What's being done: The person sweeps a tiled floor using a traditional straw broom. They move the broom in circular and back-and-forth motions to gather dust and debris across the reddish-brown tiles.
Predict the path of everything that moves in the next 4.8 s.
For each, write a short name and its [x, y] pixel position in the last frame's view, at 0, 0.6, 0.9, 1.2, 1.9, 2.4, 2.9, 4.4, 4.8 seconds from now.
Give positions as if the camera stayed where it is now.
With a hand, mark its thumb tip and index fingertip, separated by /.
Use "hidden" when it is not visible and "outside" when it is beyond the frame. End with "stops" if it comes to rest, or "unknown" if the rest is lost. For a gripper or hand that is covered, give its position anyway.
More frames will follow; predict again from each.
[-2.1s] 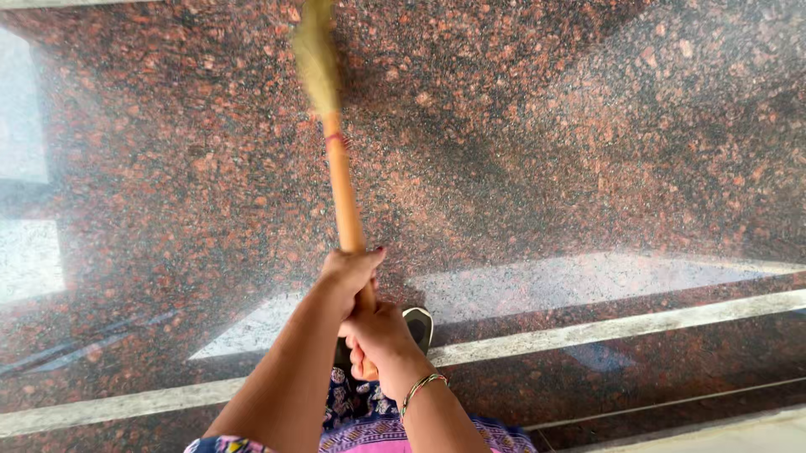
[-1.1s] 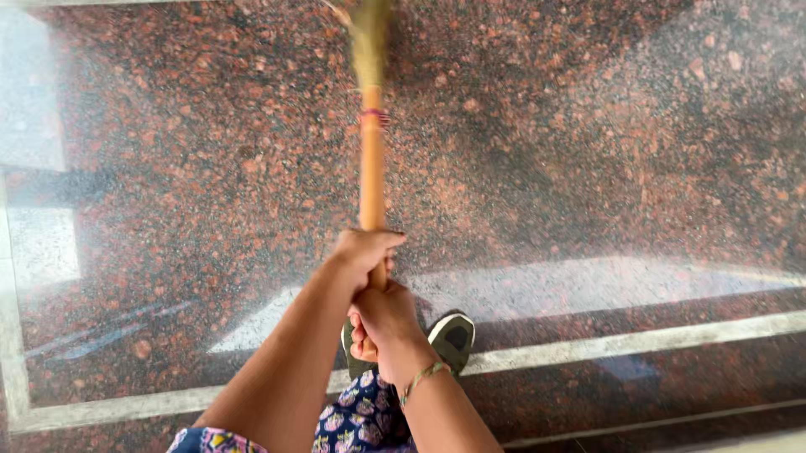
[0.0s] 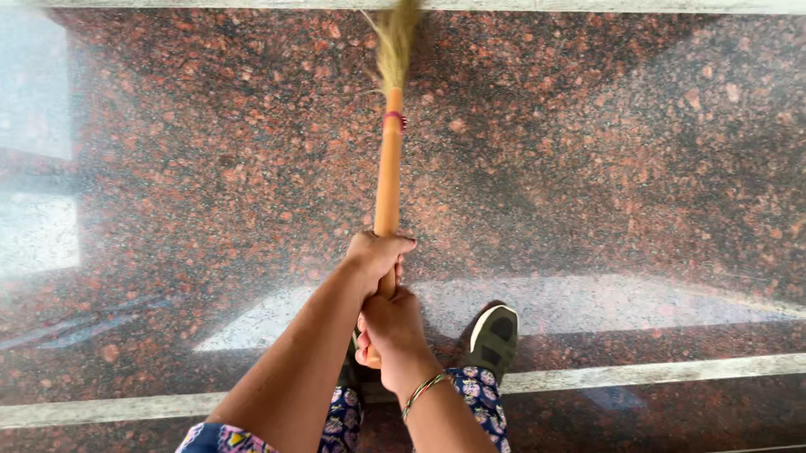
straw broom with orange handle: [392, 145] [335, 161] [471, 156] [540, 153] [450, 167] [488, 144] [426, 166] [539, 168] [440, 210]
left hand: [414, 244]/[405, 250] [382, 236]/[376, 241] [490, 253]/[480, 257] [531, 254]/[517, 261] [476, 250]/[470, 260] [492, 249]/[483, 255] [470, 256]/[463, 255] [553, 265]/[543, 271] [483, 276]/[477, 284]
right hand: [360, 306]/[363, 309] [368, 302]/[382, 310] [466, 316]/[479, 319] [493, 311]/[493, 318] [467, 313]/[481, 324] [478, 308]/[479, 318] [460, 312]/[468, 321] [533, 326]/[532, 329] [505, 355]/[505, 361]

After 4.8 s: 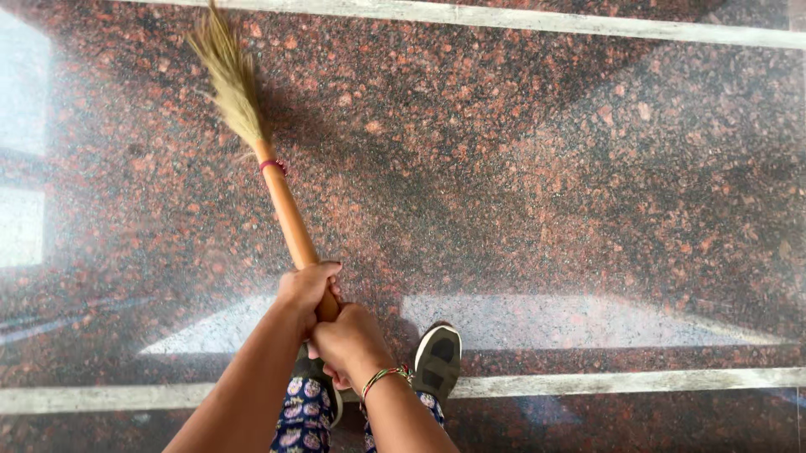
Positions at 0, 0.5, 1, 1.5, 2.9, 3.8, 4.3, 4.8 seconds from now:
straw broom with orange handle: [278, 186] [425, 179] [308, 182] [394, 193] [352, 166] [403, 169] [483, 158] [383, 167]
left hand: [343, 261]/[336, 268] [453, 274]/[441, 282] [356, 272]/[348, 281] [436, 296]/[428, 302] [401, 245]/[395, 254] [441, 247]/[438, 254] [500, 240]/[490, 250] [433, 231]/[428, 239]
right hand: [316, 332]/[317, 338] [412, 336]/[413, 345] [311, 335]/[318, 346] [403, 360]/[406, 366] [386, 304]/[389, 312] [455, 311]/[461, 323] [473, 284]/[483, 302] [436, 298]/[443, 305]

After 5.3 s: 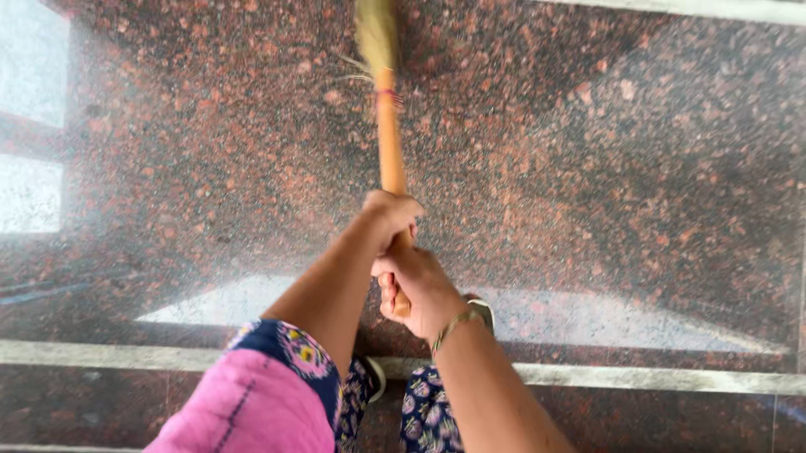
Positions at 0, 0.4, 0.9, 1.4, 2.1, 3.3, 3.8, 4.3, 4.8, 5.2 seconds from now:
straw broom with orange handle: [388, 120] [403, 107] [381, 149] [415, 119] [388, 151] [394, 170] [388, 209] [437, 177] [410, 164] [408, 127]
left hand: [421, 210]/[414, 216] [433, 209]/[422, 219] [432, 230]/[422, 241] [444, 221]/[435, 238] [445, 243]/[441, 254] [456, 284]/[439, 295] [464, 295]/[443, 303] [484, 294]/[475, 305] [467, 264]/[450, 265] [458, 236]/[450, 246]
right hand: [374, 259]/[387, 268] [383, 268]/[387, 278] [412, 292]/[427, 298] [402, 279]/[411, 291] [405, 314]/[422, 323] [415, 370]/[425, 397] [453, 377]/[466, 394] [444, 373]/[452, 388] [445, 333]/[456, 343] [421, 309]/[427, 324]

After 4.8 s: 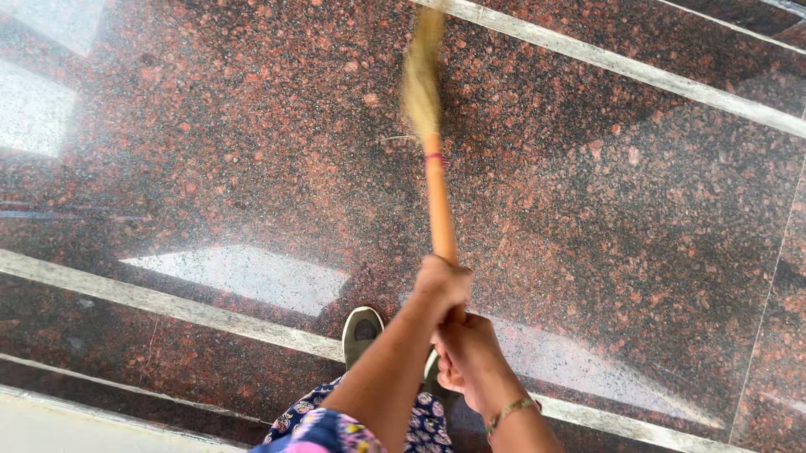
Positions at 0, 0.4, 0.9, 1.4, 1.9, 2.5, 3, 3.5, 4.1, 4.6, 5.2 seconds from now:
straw broom with orange handle: [437, 180] [444, 150] [520, 191] [532, 181] [587, 209] [519, 201] [631, 191] [545, 143] [649, 137] [591, 134] [732, 159]
left hand: [464, 276]/[448, 274] [462, 251]/[453, 258] [531, 277]/[523, 287] [524, 262]/[518, 273] [580, 291]/[572, 299] [507, 254]/[498, 263] [603, 280]/[591, 282] [541, 220]/[531, 226] [609, 227]/[595, 232] [585, 210]/[574, 219] [686, 244]/[675, 251]
right hand: [435, 329]/[444, 339] [420, 304]/[423, 318] [510, 325]/[520, 341] [548, 322]/[547, 336] [588, 353]/[600, 355] [544, 318]/[553, 331] [589, 315]/[591, 324] [531, 254]/[531, 272] [586, 249]/[589, 255] [591, 242]/[601, 257] [694, 289]/[688, 293]

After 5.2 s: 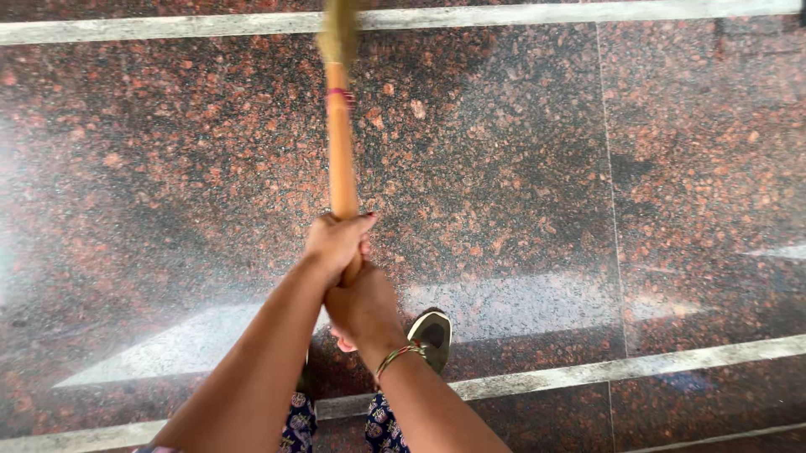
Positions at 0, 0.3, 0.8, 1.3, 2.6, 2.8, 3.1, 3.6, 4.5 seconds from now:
straw broom with orange handle: [339, 120] [256, 178] [369, 144] [236, 200] [315, 204] [401, 198] [351, 186] [422, 201] [458, 216]
left hand: [372, 219]/[365, 230] [320, 230]/[314, 242] [390, 232]/[381, 238] [305, 260]/[298, 272] [366, 271]/[358, 284] [416, 281]/[402, 291] [387, 276]/[376, 285] [452, 285]/[444, 297] [489, 284]/[484, 296]
right hand: [328, 286]/[331, 291] [298, 302]/[308, 315] [339, 288]/[343, 295] [275, 335]/[280, 347] [328, 350]/[340, 357] [365, 352]/[368, 358] [352, 362]/[352, 366] [432, 361]/[436, 367] [490, 361]/[497, 366]

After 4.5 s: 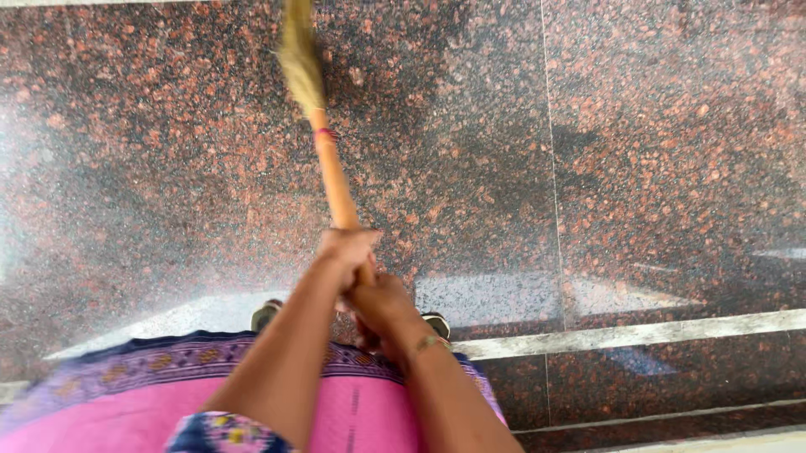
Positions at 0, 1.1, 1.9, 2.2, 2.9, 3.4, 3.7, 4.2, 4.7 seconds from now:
straw broom with orange handle: [329, 156] [337, 150] [321, 70] [381, 75] [390, 35] outside [410, 26] [547, 41] [468, 45]
left hand: [378, 233]/[373, 245] [386, 228]/[378, 240] [365, 164]/[357, 173] [402, 178]/[392, 188] [415, 139]/[405, 146] [424, 113]/[413, 119] [429, 123]/[422, 136] [517, 153]/[497, 156] [479, 138]/[466, 144]
right hand: [344, 293]/[352, 299] [360, 289]/[363, 290] [326, 209]/[329, 208] [350, 202]/[348, 211] [365, 161]/[379, 165] [389, 140]/[397, 147] [406, 141]/[423, 149] [471, 174]/[472, 174] [464, 161]/[479, 167]

